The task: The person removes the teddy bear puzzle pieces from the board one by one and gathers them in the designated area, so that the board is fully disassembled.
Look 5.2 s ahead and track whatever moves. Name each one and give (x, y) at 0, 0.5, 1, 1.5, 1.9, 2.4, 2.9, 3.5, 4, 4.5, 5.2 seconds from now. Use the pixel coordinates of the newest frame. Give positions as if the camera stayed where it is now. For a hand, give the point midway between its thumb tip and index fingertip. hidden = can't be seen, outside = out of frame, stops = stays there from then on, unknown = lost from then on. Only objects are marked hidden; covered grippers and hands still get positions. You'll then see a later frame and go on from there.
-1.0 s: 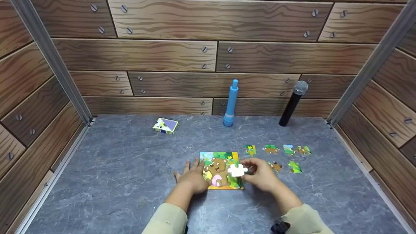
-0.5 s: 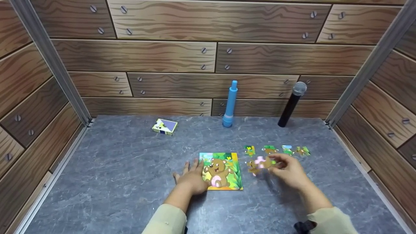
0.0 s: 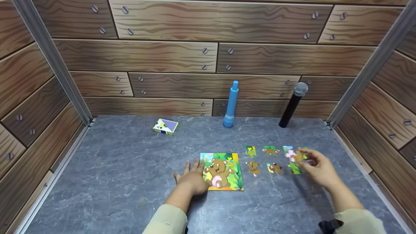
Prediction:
pink and brown puzzle piece: (296, 156) (311, 159) (318, 165) (317, 166) (315, 167) stops
right hand: (303, 159) (318, 161) (325, 166) (324, 166) (322, 167) (321, 167) (323, 165) (298, 155) (251, 156) (224, 173) (219, 183)

